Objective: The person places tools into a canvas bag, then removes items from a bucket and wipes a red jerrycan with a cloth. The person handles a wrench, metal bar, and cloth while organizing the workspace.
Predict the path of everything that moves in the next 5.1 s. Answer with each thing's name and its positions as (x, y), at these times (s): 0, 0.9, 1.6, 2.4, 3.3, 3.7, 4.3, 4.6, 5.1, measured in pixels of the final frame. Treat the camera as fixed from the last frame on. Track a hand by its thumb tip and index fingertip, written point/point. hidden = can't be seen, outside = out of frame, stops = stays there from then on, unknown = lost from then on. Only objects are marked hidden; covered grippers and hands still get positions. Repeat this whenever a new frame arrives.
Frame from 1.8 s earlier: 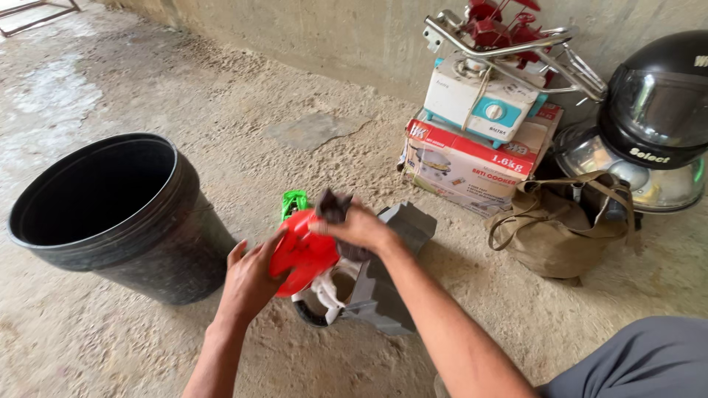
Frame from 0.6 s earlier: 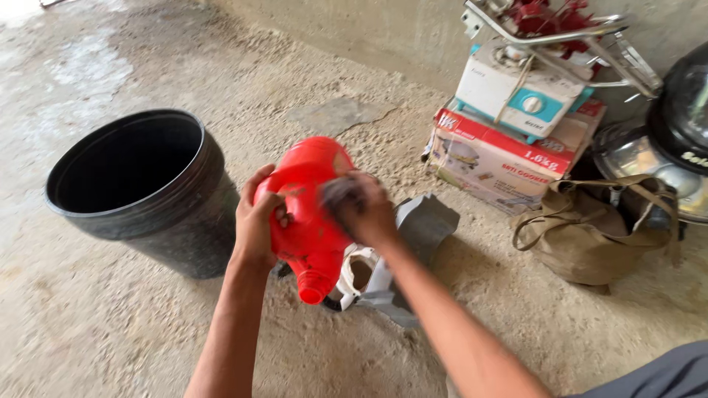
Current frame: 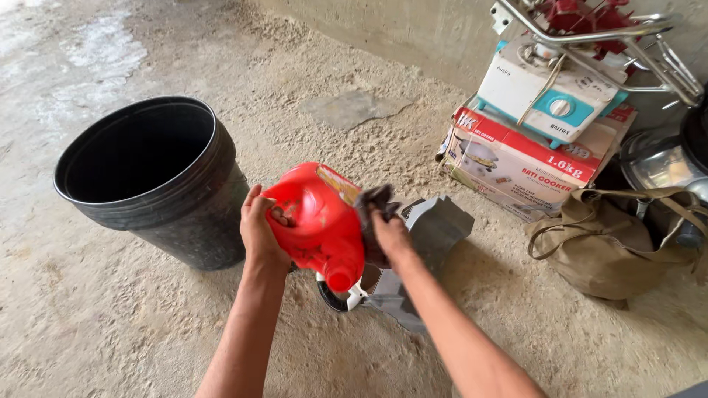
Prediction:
red plastic jerrycan: (316, 221) (311, 226) (313, 224) (318, 245) (310, 246) (336, 246) (300, 231) (299, 230) (340, 230)
dark grey-brown cloth: (376, 217) (357, 240) (398, 170) (384, 200) (371, 180) (405, 168) (374, 196) (369, 181) (384, 184)
left hand: (267, 203)/(258, 189) (301, 198)/(281, 199) (309, 213)/(296, 207) (313, 221)/(310, 208) (341, 227)/(329, 214) (347, 231)/(337, 212) (330, 227)/(315, 213) (348, 234)/(329, 224) (311, 199)/(302, 196)
right hand: (358, 206)/(357, 210) (360, 253)/(369, 210) (383, 175)/(382, 161) (380, 203)/(375, 166) (370, 182)/(379, 184) (404, 159)/(410, 165) (377, 200)/(375, 174) (383, 185)/(391, 155) (382, 176)/(383, 172)

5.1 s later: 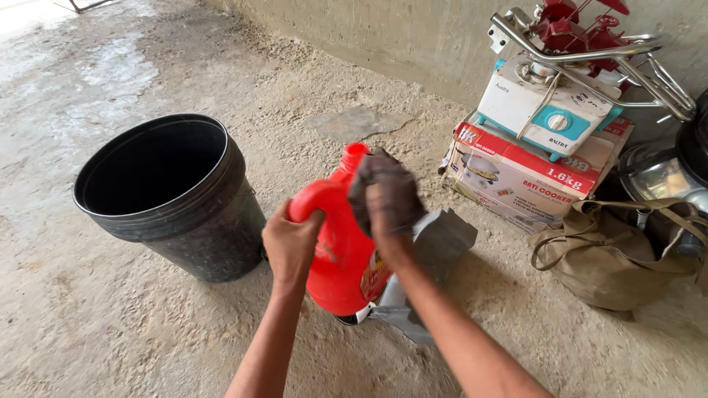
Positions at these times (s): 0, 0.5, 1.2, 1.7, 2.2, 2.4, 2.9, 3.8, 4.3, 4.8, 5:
red plastic jerrycan: (341, 238) (336, 205) (334, 219) (344, 220) (335, 227) (337, 243) (340, 230) (324, 235) (322, 240) (313, 238) (316, 240)
dark grey-brown cloth: (384, 193) (345, 208) (321, 243) (336, 273) (318, 291) (374, 298) (335, 281) (366, 273) (366, 247) (334, 240) (325, 244)
left hand: (313, 207)/(304, 204) (279, 200)/(282, 201) (289, 204)/(299, 217) (320, 220)/(300, 214) (304, 225)/(287, 222) (304, 231)/(287, 230) (321, 238)/(303, 232) (299, 246)/(274, 217) (294, 225)/(276, 225) (285, 223)/(270, 231) (286, 223)/(269, 232)
right hand: (382, 185)/(383, 181) (343, 225)/(338, 212) (333, 252)/(322, 231) (340, 277)/(332, 246) (318, 291)/(329, 272) (347, 287)/(350, 271) (340, 297)/(337, 262) (346, 279)/(366, 253) (334, 261)/(364, 230) (322, 287)/(339, 226) (325, 257)/(333, 221)

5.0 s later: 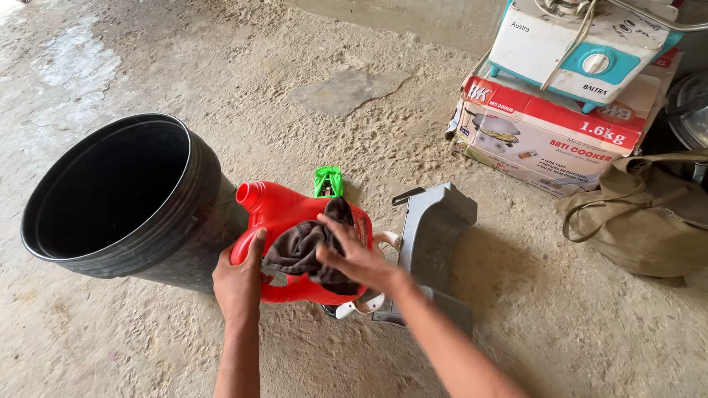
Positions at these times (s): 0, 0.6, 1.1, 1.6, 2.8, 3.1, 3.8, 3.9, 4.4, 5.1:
red plastic jerrycan: (303, 245) (297, 249) (295, 250) (289, 252) (300, 253) (304, 259) (307, 262) (303, 258) (299, 260) (286, 253)
dark grey-brown cloth: (314, 250) (315, 229) (298, 245) (315, 242) (353, 211) (290, 241) (293, 212) (342, 200) (300, 226) (321, 271)
left hand: (260, 234)/(247, 244) (247, 245)/(240, 255) (262, 257)/(238, 224) (273, 264)/(250, 206) (281, 253)/(237, 212) (278, 263)/(238, 213) (286, 264)/(243, 217) (288, 263)/(241, 218) (279, 250)/(227, 222) (269, 230)/(214, 230)
right hand: (314, 269)/(321, 217) (317, 241)/(321, 213) (309, 270)/(310, 244) (325, 249)/(325, 237) (354, 204)/(351, 200) (303, 230)/(299, 226) (306, 223)/(302, 204) (346, 215)/(343, 194) (301, 260)/(305, 241) (327, 292)/(341, 274)

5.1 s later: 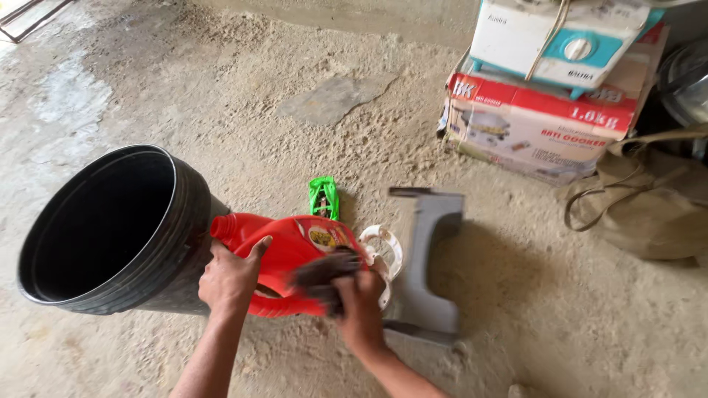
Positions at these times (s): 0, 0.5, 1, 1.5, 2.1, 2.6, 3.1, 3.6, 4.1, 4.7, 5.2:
red plastic jerrycan: (290, 263) (291, 261) (302, 258) (308, 262) (310, 267) (300, 264) (302, 262) (295, 276) (289, 287) (289, 312) (288, 310)
dark grey-brown cloth: (325, 277) (300, 284) (304, 246) (271, 270) (287, 237) (296, 249) (277, 219) (325, 173) (294, 266) (296, 282) (289, 272)
left hand: (270, 242)/(217, 248) (268, 241)/(215, 250) (277, 256)/(227, 225) (267, 270)/(232, 227) (286, 277)/(242, 232) (261, 258)/(230, 240) (251, 237)/(249, 202) (274, 248)/(245, 209) (273, 253)/(257, 234) (254, 265)/(236, 254) (272, 257)/(253, 245)
right hand: (333, 298)/(345, 278) (311, 313)/(320, 282) (315, 266)/(323, 248) (282, 267)/(274, 252) (308, 241)/(303, 223) (299, 262)/(309, 240) (280, 246)/(273, 204) (329, 188)/(334, 170) (313, 266)/(309, 255) (316, 290)/(306, 273) (286, 303)/(293, 265)

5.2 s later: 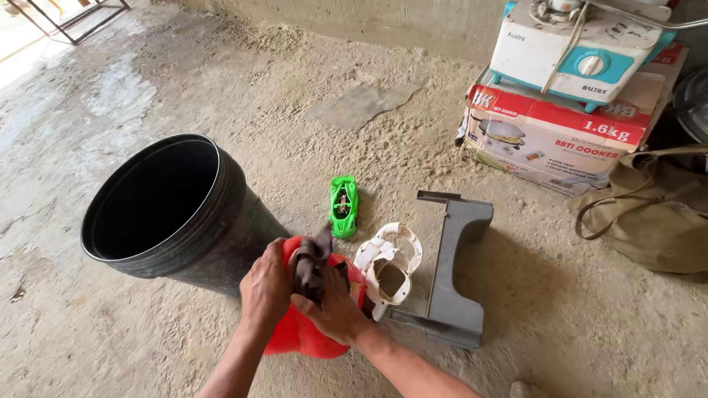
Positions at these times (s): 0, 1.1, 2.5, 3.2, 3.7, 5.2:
red plastic jerrycan: (310, 301) (312, 312) (290, 320) (302, 324) (290, 332) (285, 326)
dark grey-brown cloth: (313, 266) (309, 274) (322, 288) (291, 291) (275, 304) (302, 319)
left hand: (300, 251)/(283, 238) (290, 269)/(275, 257) (243, 290)/(241, 268) (274, 280)/(262, 269) (254, 281)/(236, 283) (245, 278)/(233, 285)
right hand: (308, 295)/(317, 261) (307, 292)/(310, 281) (316, 321)/(315, 302) (288, 303)/(297, 296) (272, 309)/(278, 304) (299, 318)/(313, 313)

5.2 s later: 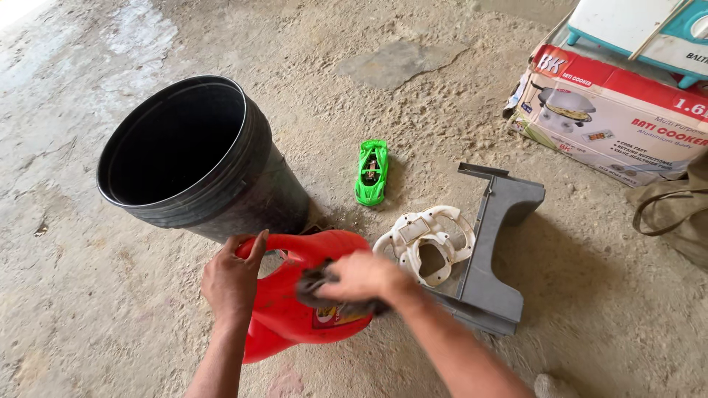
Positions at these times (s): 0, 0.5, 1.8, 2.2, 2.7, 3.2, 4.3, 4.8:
red plastic jerrycan: (304, 292) (303, 293) (314, 287) (319, 288) (314, 289) (311, 290) (308, 295) (317, 252)
dark grey-brown cloth: (323, 287) (337, 253) (360, 240) (367, 282) (378, 253) (308, 223) (302, 251) (353, 222)
left hand: (266, 238)/(252, 244) (270, 235)/(256, 243) (284, 234)/(271, 231) (290, 234)/(281, 227) (265, 248)/(261, 241) (273, 242)/(268, 236) (280, 215)/(271, 211) (325, 213)/(320, 170)
right hand: (320, 287)/(335, 283) (349, 255)/(365, 233) (355, 247)/(366, 237) (362, 286)/(366, 278) (363, 252)/(362, 247) (320, 219)/(325, 214) (281, 261)/(302, 210) (328, 224)/(327, 166)

